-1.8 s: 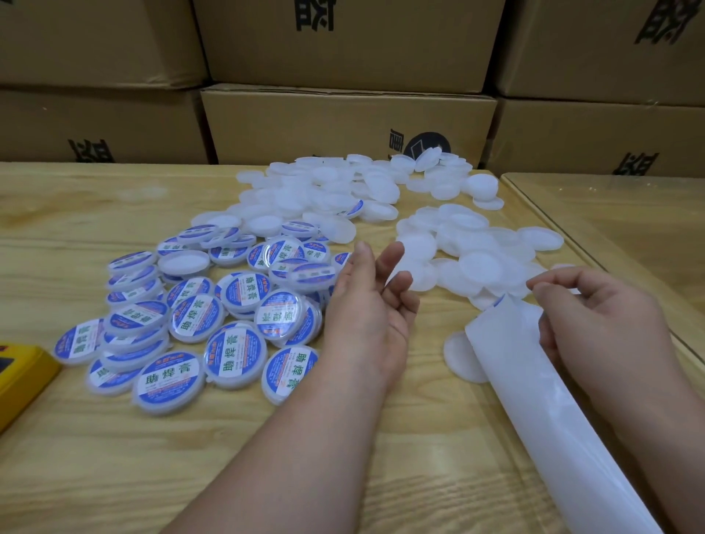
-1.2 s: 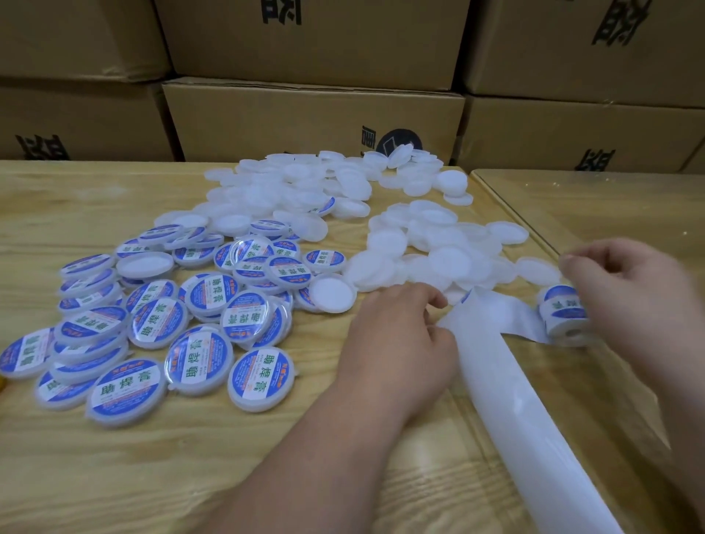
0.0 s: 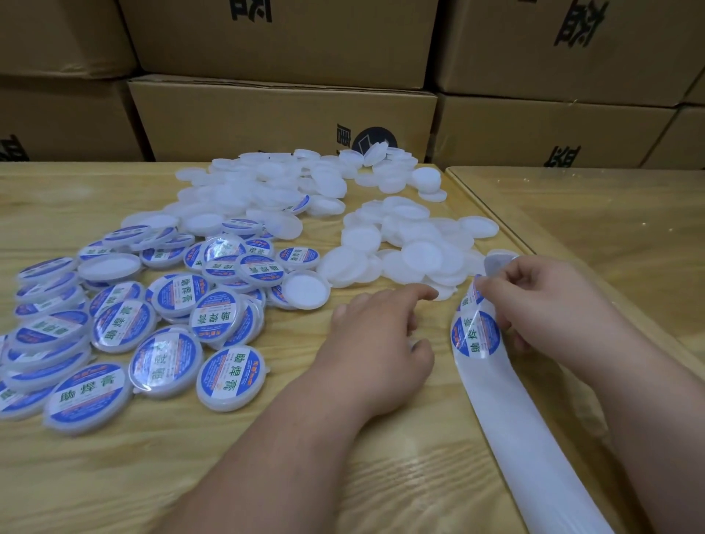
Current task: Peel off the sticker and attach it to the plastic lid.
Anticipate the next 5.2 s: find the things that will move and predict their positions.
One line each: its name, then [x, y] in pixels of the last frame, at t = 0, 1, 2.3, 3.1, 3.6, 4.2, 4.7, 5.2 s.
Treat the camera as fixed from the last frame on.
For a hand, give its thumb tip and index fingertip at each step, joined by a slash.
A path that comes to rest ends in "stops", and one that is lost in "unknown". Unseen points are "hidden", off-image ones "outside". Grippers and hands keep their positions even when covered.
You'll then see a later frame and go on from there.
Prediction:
sticker roll with white backing strip: [509, 413] [509, 405] [481, 415] [480, 414] [484, 419] [493, 420] stops
round translucent plastic lid: hidden [419, 326] [405, 307] [407, 308] [410, 309] [411, 313] [417, 321] [417, 321]
round blue sticker: [475, 335] [466, 315] [439, 334] [435, 343] [441, 344] [446, 320] [451, 320] [447, 314]
left hand: [426, 339]/[435, 289] [431, 334]/[430, 282] [454, 305]/[444, 292] [446, 310]/[440, 296] [455, 319]/[444, 297] [469, 331]/[447, 291] [475, 338]/[444, 316] [452, 324]/[443, 318]
right hand: [477, 280]/[496, 303] [464, 279]/[478, 309] [439, 304]/[432, 318] [437, 306]/[439, 328] [427, 296]/[445, 330] [439, 306]/[456, 330] [447, 307]/[450, 324] [447, 312]/[461, 325]

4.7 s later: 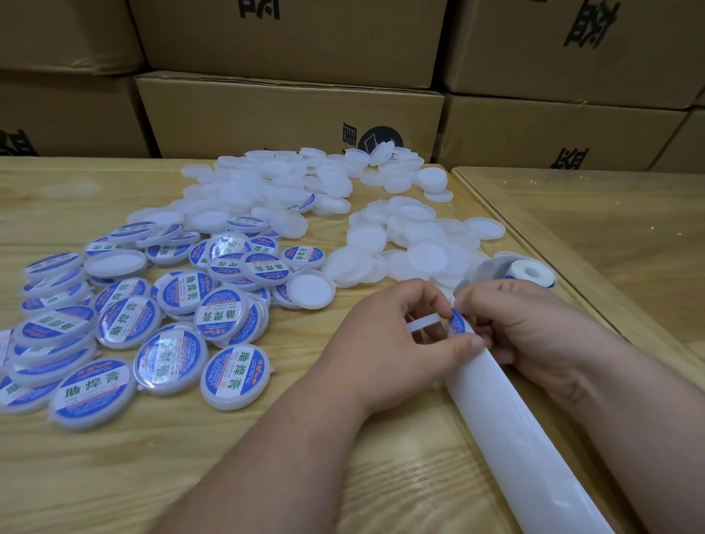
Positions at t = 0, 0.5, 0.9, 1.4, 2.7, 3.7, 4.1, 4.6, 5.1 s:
sticker roll with white backing strip: [507, 424] [506, 425] [519, 408] [534, 428] [534, 428] [534, 428] [534, 428] [534, 428] [526, 395]
round translucent plastic lid: [423, 323] [423, 323] [400, 303] [380, 285] [392, 285] [404, 290] [392, 281] [371, 276] [351, 243]
round blue sticker: [457, 323] [454, 316] [445, 312] [433, 291] [436, 257] [407, 290] [392, 280] [371, 274] [351, 242]
left hand: [482, 341]/[450, 318] [459, 327]/[450, 321] [430, 299]/[435, 309] [409, 286]/[417, 264] [367, 263]/[404, 255] [397, 243]/[427, 254] [404, 271]/[407, 247] [398, 253]/[395, 245] [375, 242]/[388, 250]
right hand: [453, 309]/[456, 326] [454, 314]/[468, 328] [482, 307]/[473, 310] [480, 276]/[471, 260] [505, 262]/[507, 251] [499, 259]/[492, 279] [504, 253]/[495, 271] [540, 241]/[541, 243] [515, 261]/[506, 266]

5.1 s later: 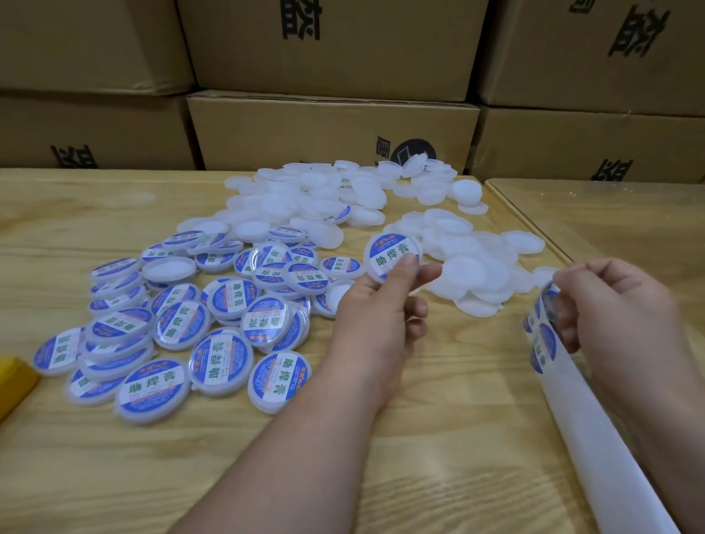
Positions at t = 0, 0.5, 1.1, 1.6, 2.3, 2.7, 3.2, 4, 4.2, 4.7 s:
sticker roll with white backing strip: [584, 418] [575, 411] [575, 408] [576, 409] [580, 408] [582, 407] [566, 413] [549, 409] [542, 409] [540, 425]
round translucent plastic lid: [392, 257] [314, 270] [344, 298] [329, 286] [307, 276] stops
round blue sticker: [392, 255] [315, 269] [344, 296] [329, 284] [307, 274] stops
round translucent plastic lid: hidden hidden hidden hidden [415, 286] [429, 301] [431, 306] [442, 304] [438, 312] [466, 333]
round blue sticker: [543, 348] [543, 347] [544, 348] [544, 347] [543, 347] [544, 347] [526, 344] [502, 327] [495, 328] [493, 332]
left hand: [416, 256]/[430, 264] [343, 247]/[362, 255] [457, 325]/[467, 287] [423, 311]/[412, 266] [421, 317]/[399, 259] [440, 319]/[417, 263] [436, 309]/[430, 282] [451, 308]/[449, 288] [453, 316]/[441, 316] [520, 357]/[495, 300]
right hand: [561, 279]/[552, 283] [561, 283]/[550, 286] [558, 284]/[547, 286] [559, 286]/[547, 286] [561, 283]/[547, 285] [539, 281]/[549, 324] [526, 318]/[554, 346] [499, 296]/[512, 329] [492, 296]/[492, 330] [494, 317]/[482, 339]

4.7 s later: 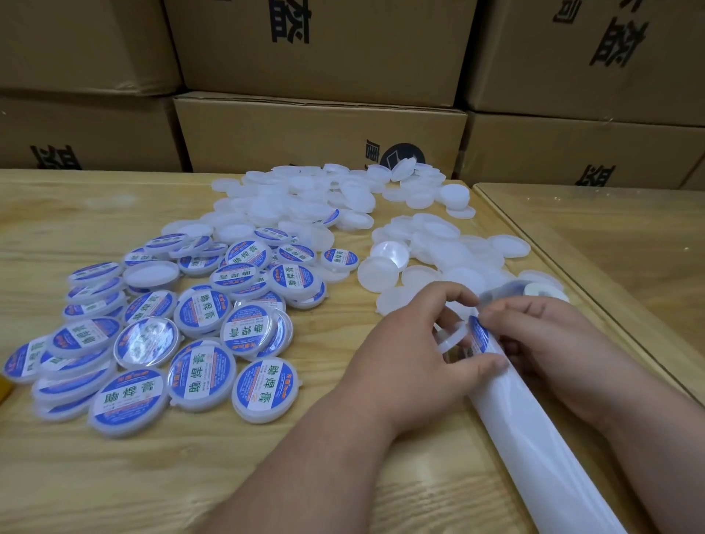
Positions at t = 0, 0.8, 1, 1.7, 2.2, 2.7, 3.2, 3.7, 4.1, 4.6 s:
sticker roll with white backing strip: [523, 429] [520, 446] [521, 448] [524, 424] [546, 440] stops
round translucent plastic lid: [453, 337] [452, 339] [455, 343] [413, 307] [404, 302] [396, 298] [394, 296] [424, 319] [418, 303] [427, 307]
round blue sticker: [479, 336] [475, 332] [475, 338] [450, 321] [448, 319] [445, 314] [444, 317] [482, 263] [442, 296] [428, 308]
left hand: [505, 361]/[480, 305] [482, 337]/[480, 306] [490, 348]/[484, 309] [426, 313]/[451, 297] [420, 305]/[441, 286] [415, 304]/[432, 288] [415, 306]/[428, 286] [414, 299]/[430, 280] [397, 269]/[437, 273] [423, 288]/[442, 274]
right hand: [480, 321]/[469, 343] [470, 345]/[471, 356] [472, 340]/[472, 355] [513, 325]/[527, 343] [495, 304]/[474, 310] [493, 325]/[463, 297] [471, 322]/[444, 309] [496, 280]/[519, 247] [563, 279]/[495, 271] [526, 279]/[507, 292]

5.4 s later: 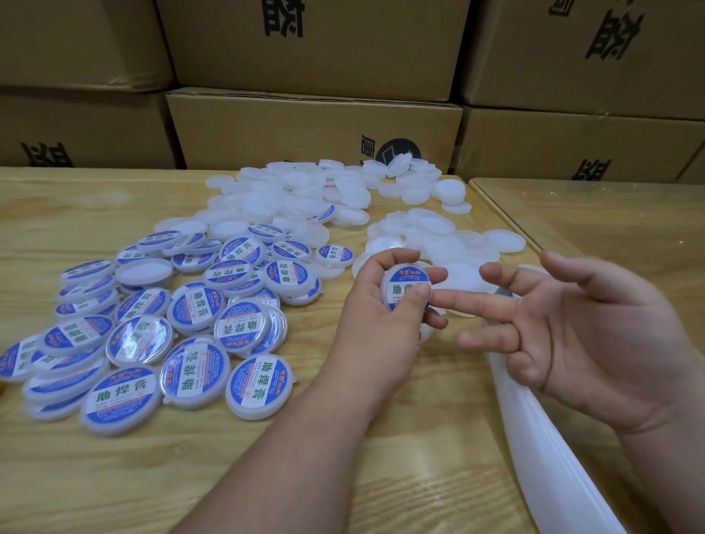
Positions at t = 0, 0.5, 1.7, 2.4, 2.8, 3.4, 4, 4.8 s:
sticker roll with white backing strip: [534, 435] [534, 435] [545, 407] [545, 418] [545, 423] [548, 423] [550, 431] [528, 434]
round translucent plastic lid: [405, 287] [356, 268] hidden hidden hidden hidden hidden hidden
round blue sticker: [407, 287] [356, 267] hidden hidden hidden hidden hidden hidden
round translucent plastic lid: hidden hidden [410, 327] [410, 327] [410, 327] [410, 327] [410, 327] [418, 303]
left hand: [421, 282]/[421, 256] [324, 242]/[380, 251] [353, 204]/[342, 170] [338, 276]/[355, 237] [320, 244]/[345, 201] [321, 258]/[348, 267] [319, 287]/[327, 259] [424, 275]/[444, 268]
right hand: [539, 266]/[476, 275] [569, 244]/[505, 249] [530, 288]/[529, 316] [514, 286]/[518, 319] [513, 282]/[519, 317] [516, 280]/[520, 315] [519, 279]/[514, 311] [471, 294]/[491, 331]

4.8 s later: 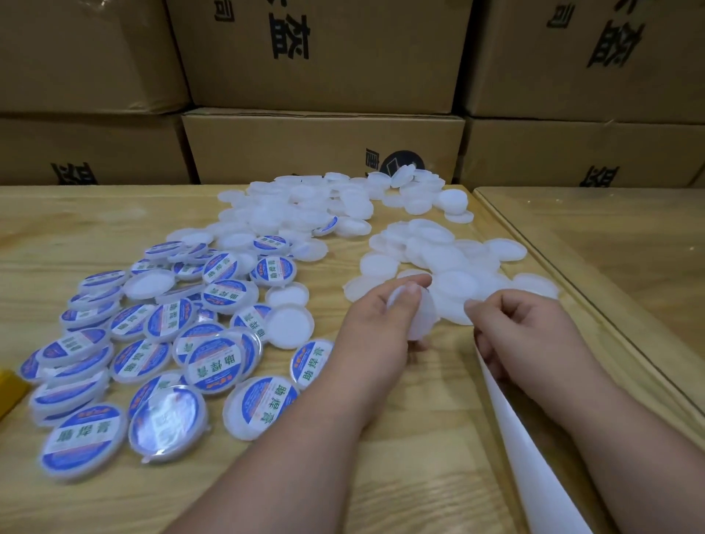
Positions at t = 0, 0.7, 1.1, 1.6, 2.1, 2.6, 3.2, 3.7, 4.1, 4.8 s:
sticker roll with white backing strip: [518, 440] [514, 424] [509, 424] [518, 424] [523, 454] stops
round translucent plastic lid: [413, 312] [432, 309] [427, 310] [383, 289] [391, 296] [409, 311] [411, 298] [416, 299] [420, 299] [412, 296]
round blue sticker: hidden [466, 317] [466, 318] [437, 287] [437, 296] [438, 288] [425, 295] [423, 299] [426, 299] [412, 296]
left hand: [416, 284]/[436, 277] [452, 310]/[471, 282] [470, 316]/[462, 281] [420, 282]/[408, 266] [413, 296]/[410, 270] [409, 284]/[418, 270] [392, 279]/[420, 264] [412, 276]/[429, 264] [406, 268]/[431, 262] [425, 296]/[422, 252]
right hand: [465, 302]/[484, 338] [468, 316]/[478, 336] [468, 319]/[467, 332] [493, 317]/[499, 330] [472, 314]/[455, 308] [461, 305]/[463, 298] [466, 293]/[485, 282] [477, 290]/[477, 290] [479, 291]/[475, 291] [488, 283]/[480, 287]

